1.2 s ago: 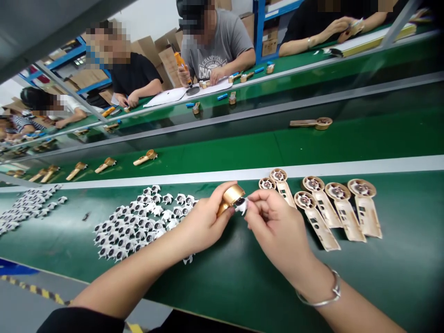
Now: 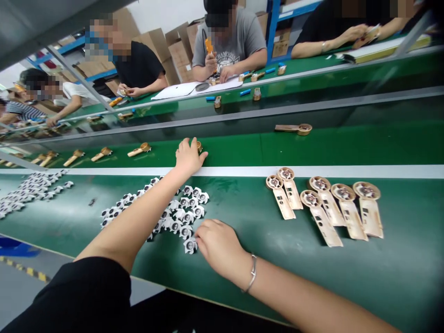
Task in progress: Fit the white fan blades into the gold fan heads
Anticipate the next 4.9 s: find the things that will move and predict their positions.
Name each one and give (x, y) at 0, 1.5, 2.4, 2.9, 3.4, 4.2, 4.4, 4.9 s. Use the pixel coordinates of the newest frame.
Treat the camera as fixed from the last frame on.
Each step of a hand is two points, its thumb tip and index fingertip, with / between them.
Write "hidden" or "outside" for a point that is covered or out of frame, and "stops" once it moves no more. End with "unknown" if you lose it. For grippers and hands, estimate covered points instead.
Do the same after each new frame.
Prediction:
gold fan housing: (198, 147) (129, 146) stops
gold fan housing: (280, 195) (263, 194) (268, 195) (257, 199) (253, 199) (229, 166) (185, 141) (164, 140)
gold fan housing: (295, 129) (295, 129) (295, 129) (295, 129) (295, 129) (295, 129) (295, 129) (204, 128)
white fan blade: (191, 245) (264, 199) (265, 202) (263, 205) (263, 205) (230, 169) (189, 142) hidden
left hand: (206, 153)/(197, 141) (246, 206)/(250, 187) (246, 211)/(253, 187) (248, 217)/(253, 199) (245, 216)/(252, 194) (225, 177)/(222, 160) (188, 146)/(182, 137) (209, 141)/(208, 128)
right hand: (199, 239)/(197, 244) (271, 198)/(268, 196) (270, 201)/(278, 192) (270, 206)/(277, 192) (270, 207)/(286, 190) (251, 206)/(251, 190) (221, 222)/(215, 220) (209, 209)/(205, 214)

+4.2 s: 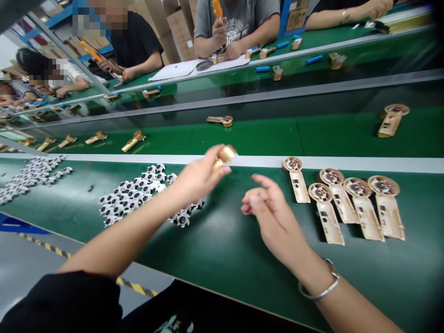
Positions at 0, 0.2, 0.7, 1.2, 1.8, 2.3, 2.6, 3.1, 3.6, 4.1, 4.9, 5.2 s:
gold fan housing: (225, 155) (176, 125) (150, 123) stops
gold fan housing: (221, 120) (221, 120) (208, 117) (227, 146) (252, 174) (252, 176) (248, 177) (251, 184) (238, 183) (232, 191) (184, 130) (132, 137)
white fan blade: (230, 159) (187, 128) hidden hidden hidden hidden hidden hidden hidden hidden hidden hidden
white fan blade: hidden hidden (196, 203) (250, 183) (254, 189) (256, 189) (256, 190) (258, 195) (250, 190) (247, 202) hidden hidden
left hand: (225, 168)/(222, 149) (185, 133)/(179, 123) (209, 127)/(208, 113) (228, 162)/(229, 150) (238, 190)/(252, 164) (240, 195)/(248, 166) (245, 198)/(250, 172) (242, 205)/(245, 173) (249, 202)/(252, 190) (246, 215)/(250, 197) (195, 136)/(186, 126) (236, 127)/(221, 126)
right hand: (252, 200)/(252, 182) (219, 215)/(212, 212) (207, 201)/(202, 206) (257, 179)/(254, 180) (262, 184)/(260, 184) (264, 188)/(268, 180) (264, 191)/(269, 189) (266, 195)/(268, 188) (259, 197)/(257, 185) (249, 204)/(241, 179) (207, 185)/(201, 183) (204, 187)/(203, 193)

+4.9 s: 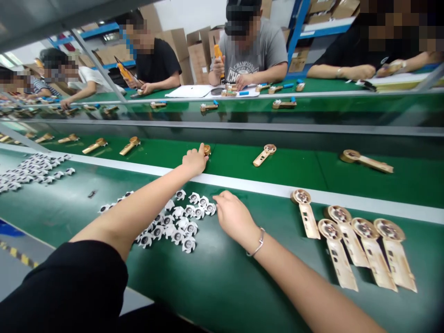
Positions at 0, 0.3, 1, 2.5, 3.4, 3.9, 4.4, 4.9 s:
gold fan housing: (205, 151) (155, 156) stops
gold fan housing: (264, 154) (264, 154) (269, 192) (225, 149) (152, 146) stops
gold fan housing: (305, 211) (305, 211) (305, 211) (305, 211) (295, 200) (288, 230) (289, 245) (266, 236)
white fan blade: (210, 209) (211, 216) (287, 214) (230, 151) hidden hidden hidden hidden
white fan blade: hidden hidden hidden (202, 202) (279, 252) (303, 250) (300, 261) (274, 248)
left hand: (210, 155)/(201, 144) (251, 152)/(234, 148) (255, 205)/(264, 193) (215, 161)/(224, 145) (304, 211)/(289, 204) (281, 244)/(282, 228) (262, 249)/(282, 223) (252, 248)/(260, 221)
right hand: (219, 206)/(212, 203) (216, 208)/(213, 214) (294, 210)/(292, 206) (242, 214)/(239, 213) (287, 255)/(283, 263) (304, 250)/(308, 253) (303, 255)/(310, 252) (283, 244)/(296, 231)

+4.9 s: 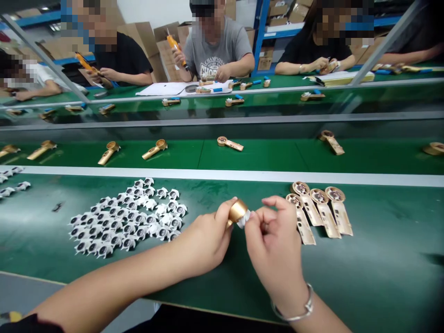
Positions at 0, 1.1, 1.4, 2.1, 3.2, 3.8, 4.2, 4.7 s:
gold fan housing: (237, 211) (141, 149) stops
gold fan housing: (230, 143) (208, 143) (205, 140) (257, 174) (246, 162) (264, 179) (267, 183) (207, 144)
white fan blade: hidden (179, 214) (212, 209) (249, 199) (267, 182) (264, 187) (266, 191) hidden
left hand: (229, 227)/(236, 203) (215, 143)/(203, 150) (214, 144)/(209, 143) (231, 172)/(225, 180) (243, 167)/(243, 164) (254, 193)/(257, 174) (250, 202)/(260, 177) (206, 151)/(207, 140)
right hand: (252, 216)/(261, 204) (188, 207)/(184, 211) (218, 207)/(219, 215) (256, 196)/(256, 198) (275, 181)/(271, 178) (272, 185)/(269, 185) (270, 185)/(271, 184) (214, 223)/(208, 224)

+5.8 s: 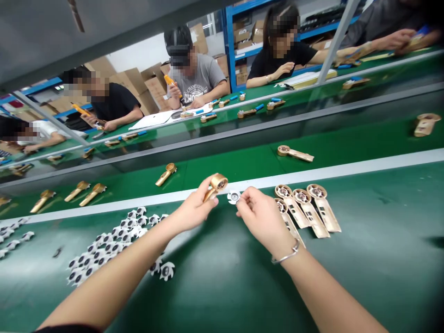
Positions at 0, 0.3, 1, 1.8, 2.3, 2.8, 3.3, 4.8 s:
gold fan housing: (215, 186) (212, 200) (218, 209) (216, 209) (217, 217) (207, 219) (218, 225) (116, 187)
gold fan housing: (295, 153) (295, 153) (295, 153) (295, 153) (295, 153) (295, 153) (295, 153) (194, 163)
white fan blade: (234, 197) (229, 204) (227, 216) (223, 215) (222, 221) (211, 223) (207, 230) hidden
left hand: (217, 198)/(218, 178) (212, 212)/(215, 193) (214, 222)/(221, 205) (211, 225)/(218, 207) (221, 241)/(215, 217) (214, 228)/(204, 231) (203, 230)/(210, 239) (200, 170)/(199, 174)
right hand: (240, 202)/(241, 207) (234, 208)/(235, 212) (231, 213)/(235, 205) (231, 212)/(235, 204) (229, 217)/(236, 206) (216, 224)/(216, 207) (208, 241)/(203, 216) (173, 277)/(169, 274)

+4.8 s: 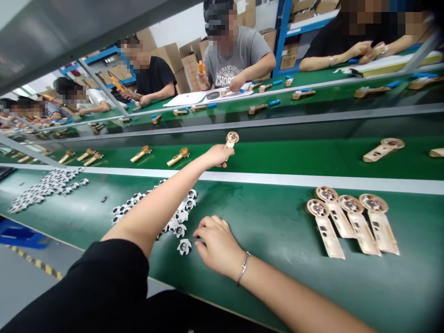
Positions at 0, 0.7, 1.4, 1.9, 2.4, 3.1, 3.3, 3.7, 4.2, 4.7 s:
gold fan housing: (230, 143) (205, 185) (233, 202) (240, 207) (254, 212) (267, 225) (267, 223) (214, 145) (203, 147) (203, 147)
group of four gold fan housings: (350, 220) (350, 220) (350, 220) (350, 220) (350, 220) (350, 220) (344, 218) (337, 215) (290, 213) (257, 218)
pile of white fan blades: (158, 213) (158, 213) (158, 213) (158, 213) (158, 213) (158, 213) (158, 213) (158, 213) (158, 213) (150, 217)
white fan blade: (184, 247) (175, 245) (240, 208) (251, 210) (284, 212) (242, 230) (213, 178) (194, 145) hidden hidden
left hand: (234, 152)/(231, 156) (197, 193)/(208, 196) (226, 217)/(232, 196) (231, 221)/(238, 198) (248, 224)/(254, 200) (243, 246)/(251, 237) (241, 252)/(246, 233) (203, 156)/(201, 146) (170, 156)/(162, 144) (137, 242)/(118, 206)
right hand: (197, 242)/(193, 239) (197, 244)/(195, 247) (248, 208)/(247, 208) (256, 207)/(260, 197) (276, 214)/(278, 199) (262, 233)/(258, 209) unknown

